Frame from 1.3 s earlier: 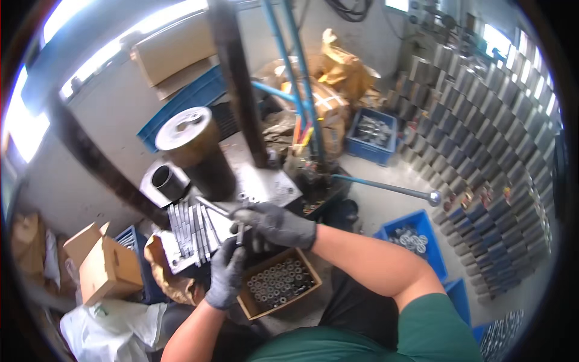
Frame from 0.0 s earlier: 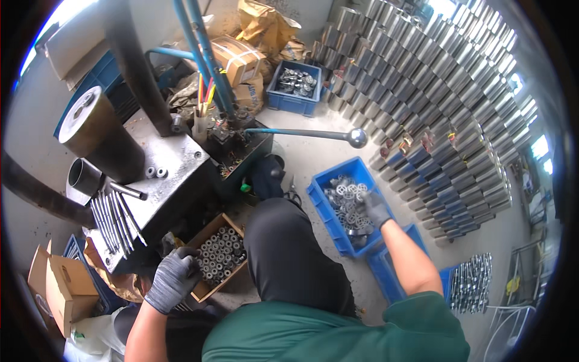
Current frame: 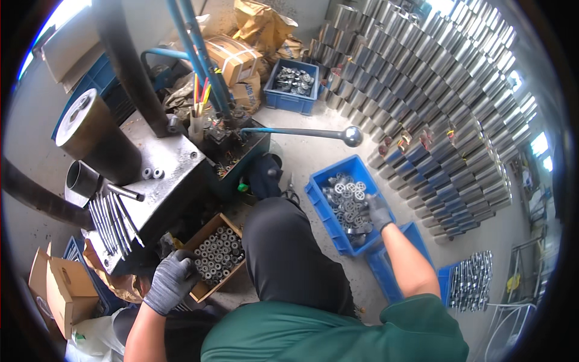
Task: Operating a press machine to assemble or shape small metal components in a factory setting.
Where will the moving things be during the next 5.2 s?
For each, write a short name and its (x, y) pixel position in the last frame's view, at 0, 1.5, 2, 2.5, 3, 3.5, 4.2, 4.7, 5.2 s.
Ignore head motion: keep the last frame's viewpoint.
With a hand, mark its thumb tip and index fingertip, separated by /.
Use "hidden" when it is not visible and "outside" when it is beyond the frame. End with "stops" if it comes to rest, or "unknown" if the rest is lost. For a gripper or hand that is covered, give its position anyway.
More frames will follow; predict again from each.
steel shaft with collar: hidden hidden hidden hidden hidden (154, 226) (205, 219) (202, 223) (189, 225)
dark steel sleeve tube: (126, 192) (126, 192) (126, 192) (126, 192) (126, 192) (126, 192) (137, 197) (144, 203) (163, 198)
left hand: (197, 275)/(194, 267) (194, 288)/(189, 277) (199, 285)/(193, 275) (214, 279)/(208, 269) (231, 258)/(228, 240) (182, 228)/(181, 224) (224, 234)/(224, 227) (221, 234)/(223, 228) (193, 227)/(202, 227)
right hand: (364, 193)/(361, 201) (351, 209)/(353, 211) (342, 225)/(345, 222) (355, 227)/(355, 220) (362, 187)/(360, 178) (179, 179)/(157, 174) (165, 192)/(152, 198) (171, 204)/(158, 209) (187, 209)/(177, 204)

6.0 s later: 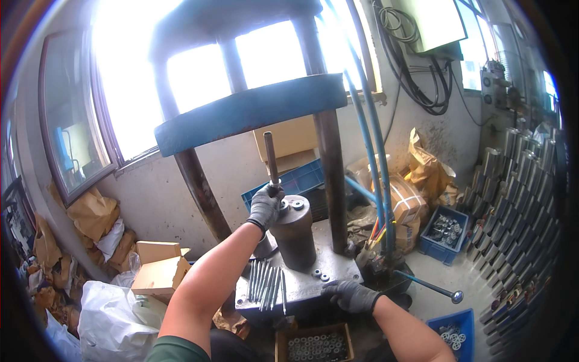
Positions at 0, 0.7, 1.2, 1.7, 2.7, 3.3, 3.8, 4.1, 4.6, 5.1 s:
steel shaft with collar: (275, 188) (283, 185) (283, 185) (285, 183) (283, 186) (283, 185) (281, 195) stops
dark steel sleeve tube: (271, 157) (276, 153) (278, 152) (283, 148) (281, 151) (281, 153) (277, 155) (276, 155) (276, 157) (277, 160)
blue lever with ball knob: (427, 284) (427, 284) (424, 283) (425, 297) (424, 292) (426, 267) (429, 279) (426, 295) stops
left hand: (282, 192)/(282, 189) (289, 190)/(288, 189) (293, 187)/(293, 183) (297, 185)/(295, 184) (296, 184)/(294, 182) (297, 181)/(291, 180) (285, 174)/(290, 177) (287, 175)/(292, 178) stops
right hand: (336, 299)/(321, 293) (374, 303)/(371, 297) (427, 325)/(442, 305) (431, 340)/(445, 339) (439, 331)/(438, 324) (451, 241)/(444, 232) (456, 290)/(449, 281) (440, 335)/(439, 330) (438, 327)/(436, 322) (441, 326)/(436, 323)

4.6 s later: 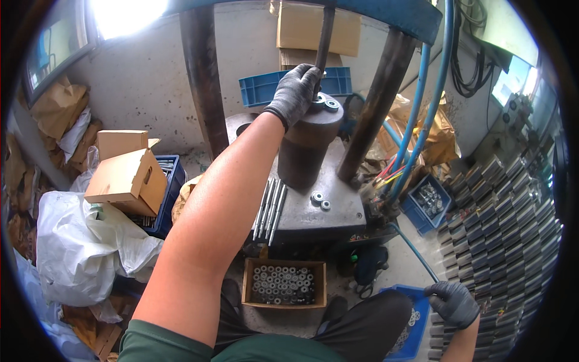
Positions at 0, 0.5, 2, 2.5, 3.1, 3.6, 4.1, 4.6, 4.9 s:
dark steel sleeve tube: (326, 37) (325, 42) (324, 46) stops
blue lever with ball knob: (420, 258) (420, 259) (436, 209) (437, 211) (439, 256) stops
small metal bushing: (326, 205) (326, 205) (326, 205) (326, 205) (330, 207) (332, 224) hidden hidden hidden
round spoked metal hub: hidden hidden hidden hidden hidden hidden (337, 221) (334, 175) (331, 148)
left hand: (320, 69)/(322, 75) (318, 72)/(322, 77) (298, 74)/(304, 64) (317, 117)/(316, 95) (326, 226)/(331, 214) (338, 230)/(335, 218) (312, 183)/(314, 165) (326, 79)/(312, 81) (322, 81)/(313, 82)
right hand: (428, 303)/(426, 297) (430, 303)/(426, 297) (475, 155)/(476, 149) (477, 169)/(479, 144) (399, 274)/(397, 266) (334, 245)/(336, 226) (320, 225)/(326, 213) (325, 209)/(330, 202) (338, 139)/(342, 131)

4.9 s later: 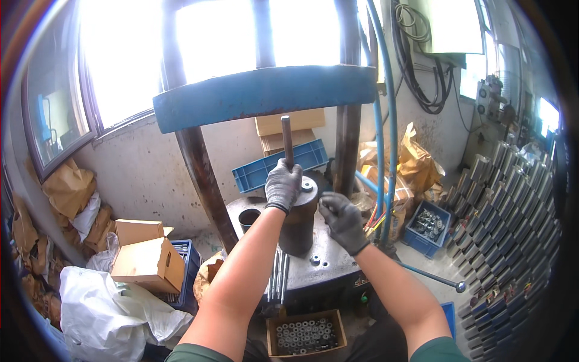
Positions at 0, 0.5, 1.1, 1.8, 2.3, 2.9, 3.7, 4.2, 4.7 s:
steel shaft with collar: hidden hidden (295, 172) (298, 169) (304, 171) (308, 173) stops
dark steel sleeve tube: (288, 142) (288, 140) (251, 153) (279, 135) (283, 133) (299, 124) stops
blue lever with ball knob: (428, 274) (428, 274) (428, 274) (428, 274) (428, 267) (420, 239) (419, 271) (417, 284) (417, 284)
round spoked metal hub: (317, 216) (306, 184) (304, 181) (308, 187) stops
left hand: (298, 164)/(291, 165) (297, 165)/(289, 166) (278, 158)/(280, 160) (300, 149)/(297, 152) (297, 149)/(293, 152) (306, 145)/(298, 150) stops
right hand: (320, 209)/(322, 202) (302, 187)/(301, 178) (302, 185)/(307, 172) (341, 232)/(336, 225) (447, 255)/(448, 251) (434, 188)/(444, 161) (436, 288)/(433, 277) (430, 322)/(429, 318) (431, 318)/(428, 310)

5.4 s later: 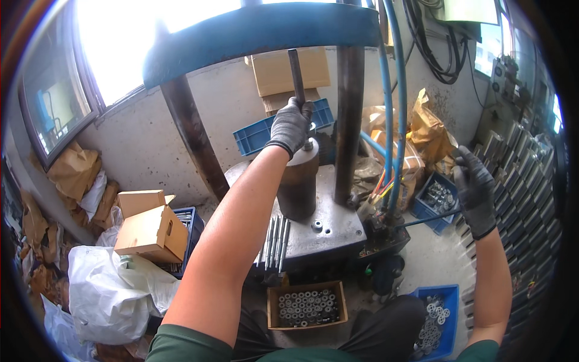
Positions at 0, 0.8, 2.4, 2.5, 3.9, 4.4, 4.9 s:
steel shaft with collar: (307, 134) (307, 134) (307, 136) (307, 135) (312, 282) (304, 290) (378, 350)
dark steel sleeve tube: (297, 77) (299, 78) (297, 79) (298, 78) (303, 241) (293, 274) hidden
blue lever with ball knob: (432, 217) (422, 259) (430, 225) (430, 221) (434, 250) stops
round spoked metal hub: (308, 146) (308, 146) (308, 146) (308, 146) (316, 295) (308, 304) (424, 321)
left hand: (309, 102)/(302, 106) (310, 103)/(301, 106) (308, 104)/(301, 107) (308, 104)/(301, 107) (311, 259)/(319, 274) (302, 293)/(308, 279) (303, 299)/(313, 292)
right hand: (459, 170)/(461, 151) (434, 302)/(432, 297) (454, 197)/(455, 190) (453, 179)/(454, 172) (339, 290)/(340, 282) (320, 272)/(304, 279) (434, 319)/(436, 307)

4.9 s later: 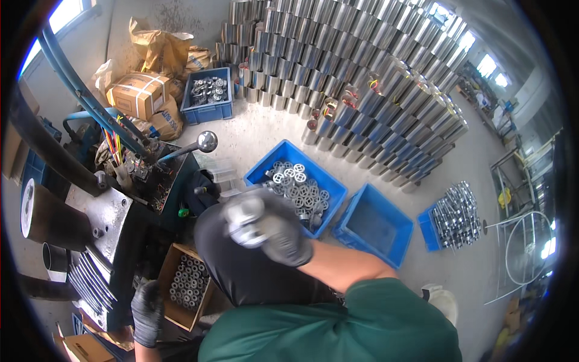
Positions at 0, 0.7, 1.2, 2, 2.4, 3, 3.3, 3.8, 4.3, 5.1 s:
steel shaft with collar: (269, 260) (354, 220) hidden hidden hidden hidden hidden hidden hidden hidden
round spoked metal hub: (246, 222) (359, 223) hidden hidden hidden hidden hidden hidden hidden hidden
steel shaft: (98, 278) (98, 278) (98, 278) (98, 278) (95, 270) (71, 263) (90, 244) (105, 251) stops
small metal collar ring: hidden hidden hidden hidden hidden hidden hidden (98, 212) (107, 230) (116, 248)
left hand: (158, 296)/(155, 284) (179, 314)/(175, 303) (181, 313)/(177, 302) (152, 296)/(141, 283) (129, 288)/(123, 273) (79, 258)/(71, 249) (106, 255)/(102, 252) (132, 266)/(130, 260) (132, 268)/(131, 260) (130, 266)/(121, 257)
right hand: (246, 215)/(233, 203) (356, 214)/(358, 219) (340, 220)/(343, 221) (285, 173)/(277, 161) (123, 227)/(114, 230) (118, 220)/(116, 216) (110, 214)/(106, 207) (97, 207)/(95, 206) (98, 221)/(98, 219) (108, 244)/(113, 249)

